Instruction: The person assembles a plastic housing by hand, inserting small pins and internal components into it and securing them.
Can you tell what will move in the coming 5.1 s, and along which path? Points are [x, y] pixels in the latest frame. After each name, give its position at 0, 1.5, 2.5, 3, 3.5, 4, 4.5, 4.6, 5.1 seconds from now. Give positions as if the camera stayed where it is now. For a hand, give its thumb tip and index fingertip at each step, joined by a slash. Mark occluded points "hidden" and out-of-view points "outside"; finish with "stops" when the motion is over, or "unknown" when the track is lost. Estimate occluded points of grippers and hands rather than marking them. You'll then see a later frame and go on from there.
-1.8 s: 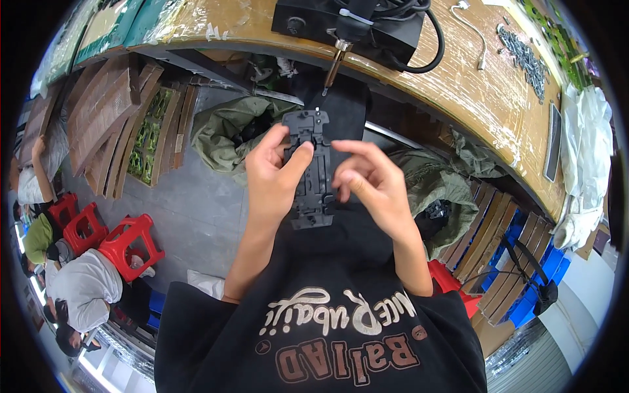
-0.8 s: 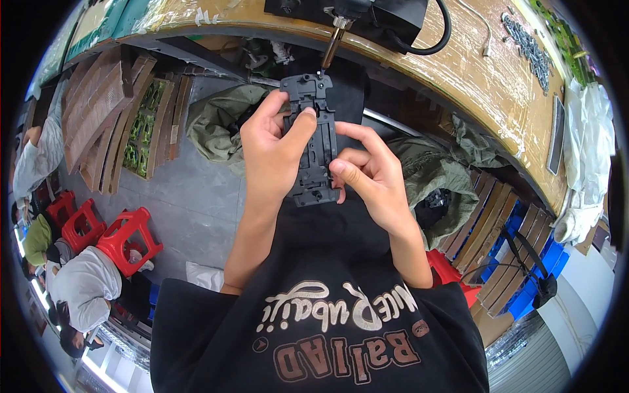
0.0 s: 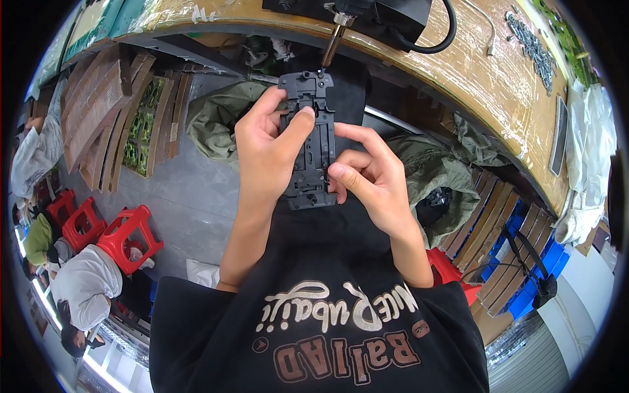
black plastic housing: [310, 140] [327, 158] hidden hidden hidden hidden hidden hidden hidden
black plastic housing: hidden hidden hidden hidden hidden hidden [275, 175] [317, 206] [362, 240]
small metal pin: hidden hidden hidden hidden hidden [512, 44] [494, 132] [454, 159] [408, 213]
left hand: [310, 109]/[310, 98] [326, 137]/[327, 105] [226, 100]/[237, 95] unknown
right hand: [332, 170]/[332, 131] [340, 188]/[341, 155] [439, 202]/[440, 210] [544, 174]/[553, 177] [520, 59]/[527, 56] [516, 50]/[515, 45] [495, 136]/[503, 130] [453, 165]/[467, 152] [416, 213]/[423, 206]

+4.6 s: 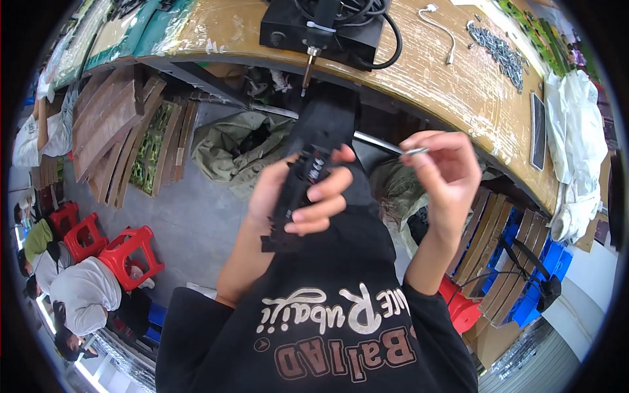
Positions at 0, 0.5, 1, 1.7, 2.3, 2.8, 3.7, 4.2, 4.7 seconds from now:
black plastic housing: [300, 195] [341, 228] [341, 231] [339, 231] [305, 170] [304, 155] [304, 151] [300, 146] [302, 146]
small metal pin: [415, 151] [376, 197] [380, 203] [380, 201] [302, 115] [302, 97] [303, 92] hidden hidden
left hand: [308, 152]/[354, 156] [365, 198]/[393, 220] [365, 207]/[390, 222] [362, 199]/[375, 211] [312, 143]/[304, 130] [312, 128]/[302, 113] [313, 124]/[302, 110] [310, 120]/[300, 107] [310, 118]/[300, 106]
right hand: [415, 157]/[425, 144] [384, 198]/[388, 190] [393, 202]/[396, 194] [387, 198]/[390, 189] [337, 182]/[334, 171] [326, 187]/[326, 175] [328, 185]/[329, 172] [321, 188]/[324, 168] [322, 189]/[325, 167]

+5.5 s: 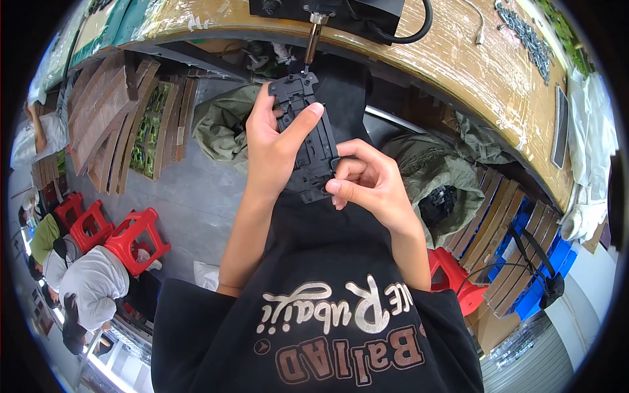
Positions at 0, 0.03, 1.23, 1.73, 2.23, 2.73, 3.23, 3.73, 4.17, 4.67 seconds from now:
black plastic housing: [308, 138] [308, 138] [350, 158] hidden hidden hidden hidden hidden hidden hidden
black plastic housing: hidden hidden hidden hidden hidden outside outside [103, 12] [125, 68] [345, 132]
left hand: [317, 106]/[305, 89] [316, 106]/[305, 89] [348, 135]/[330, 117] [238, 110]/[237, 102] [168, 84]/[164, 71] outside outside [111, 12]/[91, 23] [114, 98]/[155, 64] [335, 160]/[354, 134]

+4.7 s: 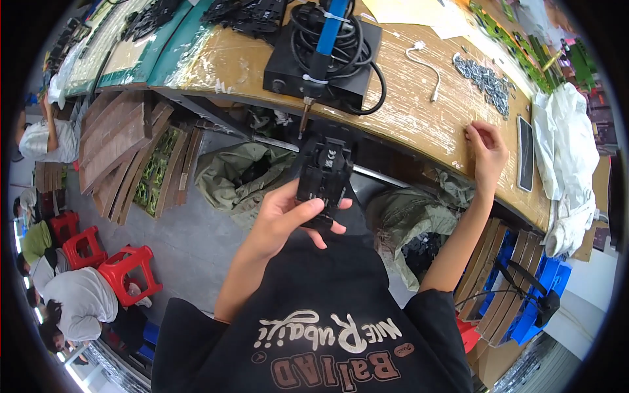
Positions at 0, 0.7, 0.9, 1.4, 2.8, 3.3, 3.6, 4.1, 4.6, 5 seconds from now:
black plastic housing: [323, 181] [348, 202] [346, 201] [347, 201] [351, 206] [347, 209] [350, 225] [348, 234] stops
small metal pin: hidden [464, 126] [463, 127] [458, 127] [448, 122] [424, 158] [385, 211] [383, 218] [381, 223] [377, 218]
left hand: [317, 201]/[332, 184] [337, 223]/[342, 220] [336, 221]/[341, 218] [337, 221]/[342, 218] [341, 225]/[343, 225] [341, 226]/[339, 215] [341, 242]/[344, 219] [337, 249]/[344, 229] [332, 250]/[341, 234] [332, 248]/[339, 232]
right hand: [471, 129]/[474, 124] [471, 130]/[476, 120] [471, 130]/[478, 121] [461, 131]/[464, 124] [455, 127]/[457, 128] [436, 161]/[438, 158] [397, 211]/[402, 206] [393, 218]/[400, 214] [391, 225]/[400, 220] [388, 217]/[386, 209]

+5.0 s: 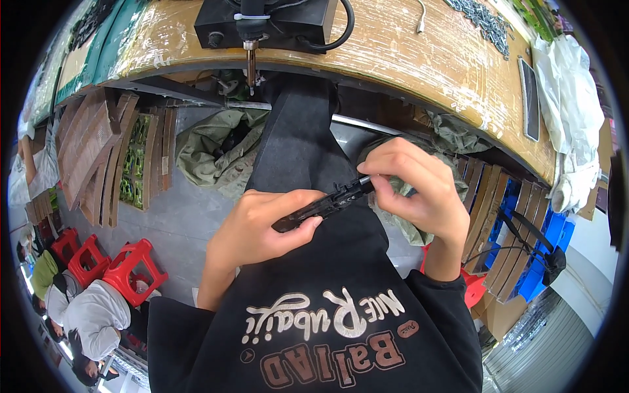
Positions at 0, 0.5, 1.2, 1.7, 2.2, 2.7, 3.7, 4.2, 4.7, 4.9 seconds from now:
black plastic housing: [323, 205] [313, 202] [269, 218] [267, 167] [268, 151] [268, 151] [266, 151] [267, 147] stops
small metal pin: [365, 180] [353, 174] [295, 135] [257, 112] [259, 91] [259, 90] [258, 90] [256, 90] [256, 85] [253, 86]
left hand: [314, 221]/[320, 201] [305, 216]/[309, 198] [274, 192]/[313, 196] [274, 146]/[278, 129] [274, 127]/[278, 111] stops
right hand: [378, 177]/[374, 168] [364, 180]/[352, 168] [315, 176]/[305, 170] [301, 155]/[302, 136] [291, 195]/[296, 174] unknown

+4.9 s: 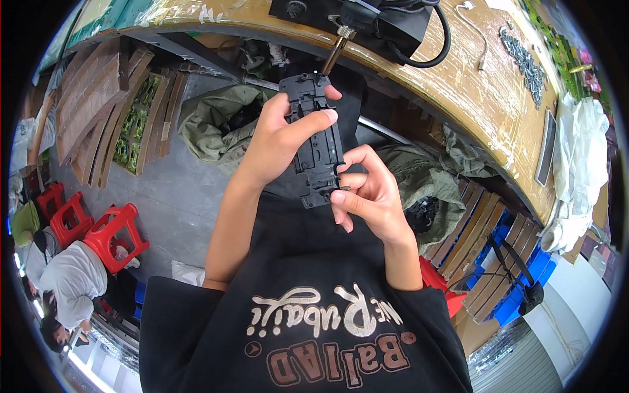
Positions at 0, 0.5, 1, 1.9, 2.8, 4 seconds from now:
left hand: [331, 115]/[333, 100] [331, 118]/[332, 101] [330, 122]/[333, 104] [283, 123]/[283, 117] outside unknown
right hand: [334, 194]/[342, 170] [334, 191]/[341, 170] [333, 197]/[340, 175] [422, 226]/[419, 227] [522, 87]/[524, 86] [515, 80]/[516, 80]

